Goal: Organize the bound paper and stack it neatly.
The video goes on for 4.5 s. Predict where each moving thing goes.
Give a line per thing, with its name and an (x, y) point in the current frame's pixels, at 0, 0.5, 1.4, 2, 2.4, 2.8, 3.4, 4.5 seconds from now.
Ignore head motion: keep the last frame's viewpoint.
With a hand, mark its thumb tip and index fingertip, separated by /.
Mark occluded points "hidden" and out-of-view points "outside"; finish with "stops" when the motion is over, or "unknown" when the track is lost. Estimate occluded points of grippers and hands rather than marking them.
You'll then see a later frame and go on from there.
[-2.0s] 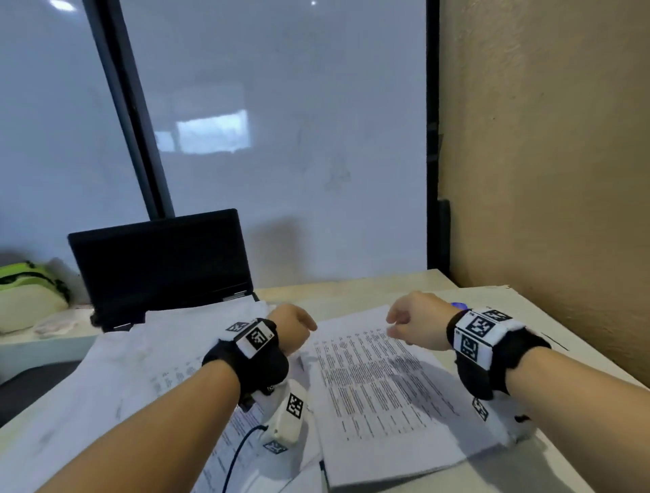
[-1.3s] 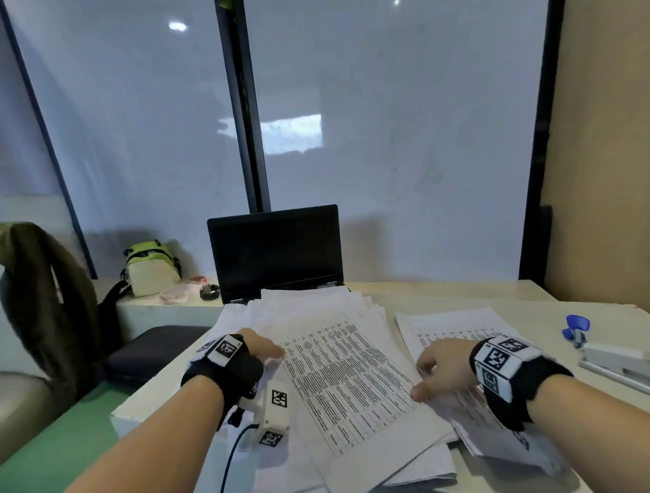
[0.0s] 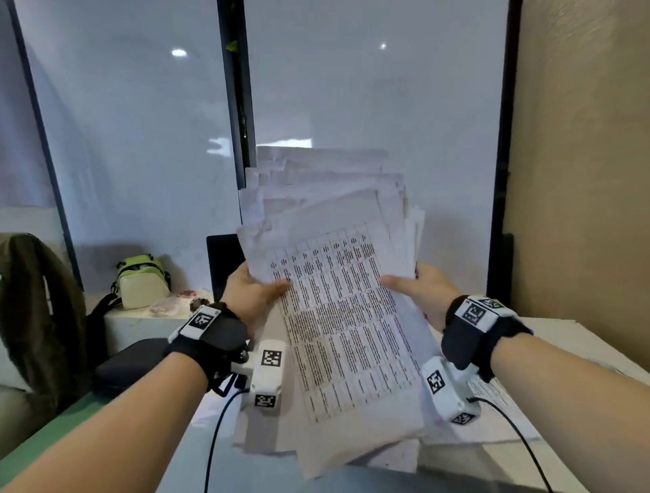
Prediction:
loose stack of printed papers: (340, 315) (448, 364) (441, 351) (441, 351) (441, 351) (441, 351) (441, 351) hidden
paper stack marked ADMIN: (208, 409) (208, 409) (278, 357) (276, 354) (335, 290) (454, 358) (454, 355) (447, 302)
left hand: (286, 287)/(277, 266) (396, 335)/(371, 334) (227, 363)/(209, 369) (240, 349)/(223, 357) (301, 284)/(292, 259) (388, 339)/(380, 341) (383, 348)/(367, 356) (380, 300)/(373, 273)
right hand: (372, 280)/(382, 274) (472, 325)/(470, 311) (321, 368)/(341, 372) (316, 369)/(329, 363) (362, 330)/(378, 337) (495, 358)/(492, 344) (485, 381)/(513, 380) (483, 290)/(492, 285)

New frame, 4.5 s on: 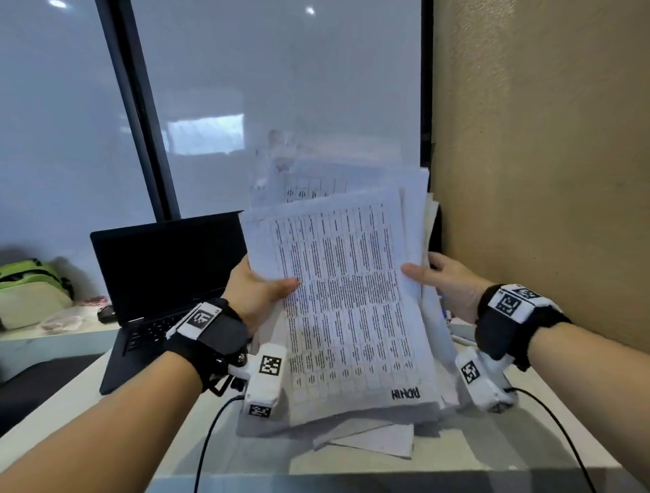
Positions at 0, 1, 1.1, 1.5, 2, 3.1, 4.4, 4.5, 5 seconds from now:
paper stack marked ADMIN: (343, 295) (352, 302) (351, 299) (339, 301) (298, 312) (324, 299) (306, 279) (315, 289) (338, 281)
left hand: (294, 291)/(286, 260) (310, 243)/(271, 233) (313, 245)/(269, 234) (292, 246)/(274, 230) (261, 265)/(242, 252) (261, 240)/(246, 263) (240, 228)/(235, 212) (247, 234)/(246, 221) (280, 227)/(265, 219)
right hand: (398, 269)/(413, 260) (391, 248)/(422, 218) (388, 246)/(420, 208) (383, 255)/(394, 218) (398, 364)/(420, 356) (400, 249)/(391, 244) (383, 247)/(373, 233) (379, 252)/(377, 237) (393, 224)/(380, 222)

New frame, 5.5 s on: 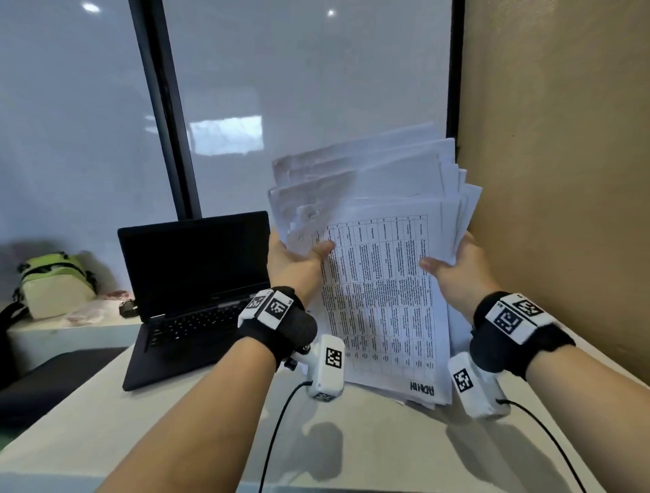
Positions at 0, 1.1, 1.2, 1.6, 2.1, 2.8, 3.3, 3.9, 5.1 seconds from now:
paper stack marked ADMIN: (378, 290) (376, 297) (375, 290) (376, 301) (366, 292) (387, 296) (391, 294) (376, 302) (370, 284)
left hand: (330, 241)/(302, 223) (328, 248)/(295, 217) (329, 246)/(300, 210) (329, 228)/(280, 198) (315, 226)/(284, 203) (360, 244)/(310, 201) (363, 238)/(326, 202) (342, 240)/(288, 210) (338, 264)/(298, 236)
right hand: (420, 251)/(436, 232) (407, 253)/(431, 218) (408, 244)/(428, 213) (403, 232)/(440, 196) (405, 232)/(418, 211) (413, 248)/(423, 224) (397, 249)/(411, 210) (400, 242)/(441, 190) (404, 261)/(419, 231)

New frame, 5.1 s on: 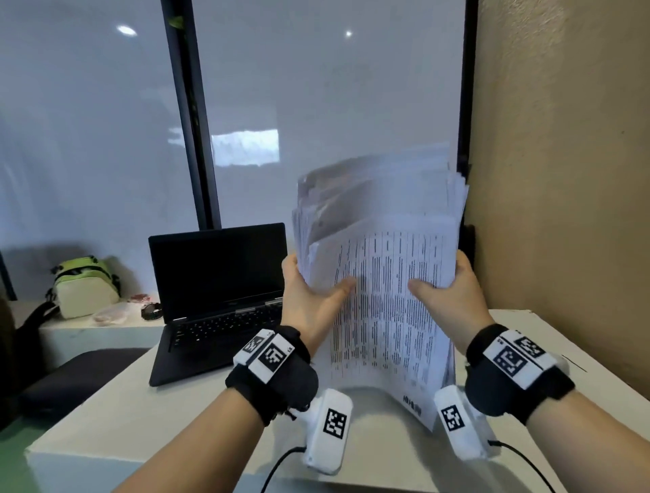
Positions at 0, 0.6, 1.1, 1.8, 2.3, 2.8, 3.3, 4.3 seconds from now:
paper stack marked ADMIN: (381, 295) (395, 311) (396, 307) (398, 308) (398, 313) (402, 315) (398, 281) (337, 336)
left hand: (351, 276)/(316, 249) (350, 268)/(310, 217) (339, 257)/(321, 226) (346, 255)/(334, 200) (368, 287)/(347, 236) (374, 288)/(360, 252) (349, 266)/(321, 234) (273, 322)/(265, 299)
right hand: (412, 275)/(427, 248) (424, 278)/(434, 254) (431, 280)/(436, 254) (432, 283)/(438, 256) (435, 287)/(440, 262) (438, 291)/(455, 268) (429, 247)/(426, 219) (342, 308)/(332, 283)

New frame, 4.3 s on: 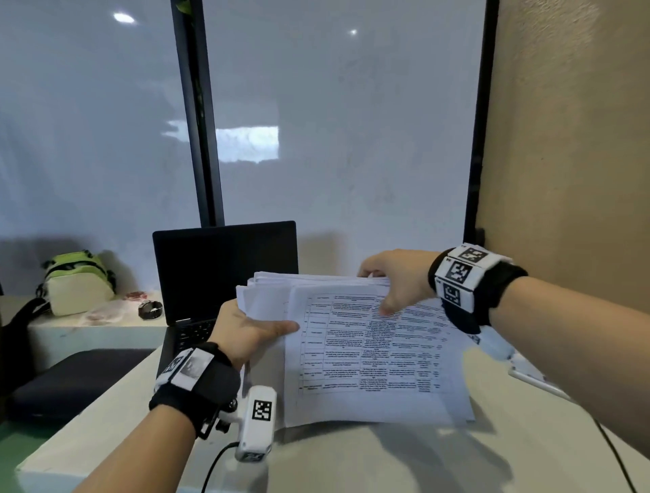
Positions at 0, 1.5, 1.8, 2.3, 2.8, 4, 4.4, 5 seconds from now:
paper stack marked ADMIN: (366, 346) (359, 295) (376, 334) (378, 333) (386, 335) (377, 338) (386, 344) (404, 384)
left hand: (295, 329)/(285, 303) (287, 281)/(261, 264) (319, 313)/(272, 276) (319, 307)/(279, 267) (324, 307)/(289, 259) (323, 276)/(295, 239) (403, 317)/(387, 276) (439, 303)/(419, 263)
right hand: (373, 315)/(359, 287) (440, 279)/(447, 271) (446, 315)/(470, 268) (439, 298)/(448, 246) (447, 288)/(439, 273) (438, 313)/(447, 282) (434, 321)/(433, 295) (462, 328)/(465, 298)

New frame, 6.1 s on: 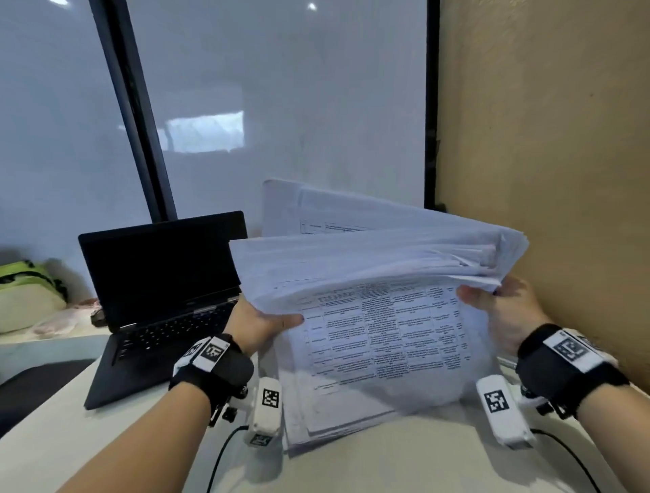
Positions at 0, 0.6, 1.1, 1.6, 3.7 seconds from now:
paper stack marked ADMIN: (378, 320) (372, 340) (357, 247) (366, 214) (321, 331)
left hand: (302, 323)/(289, 289) (304, 318)/(277, 279) (298, 282)/(221, 276) (277, 265)/(285, 293) (295, 293)/(279, 300)
right hand: (448, 283)/(456, 270) (437, 302)/(434, 277) (426, 246)/(431, 241) (429, 237)/(421, 246) (379, 310)/(381, 300)

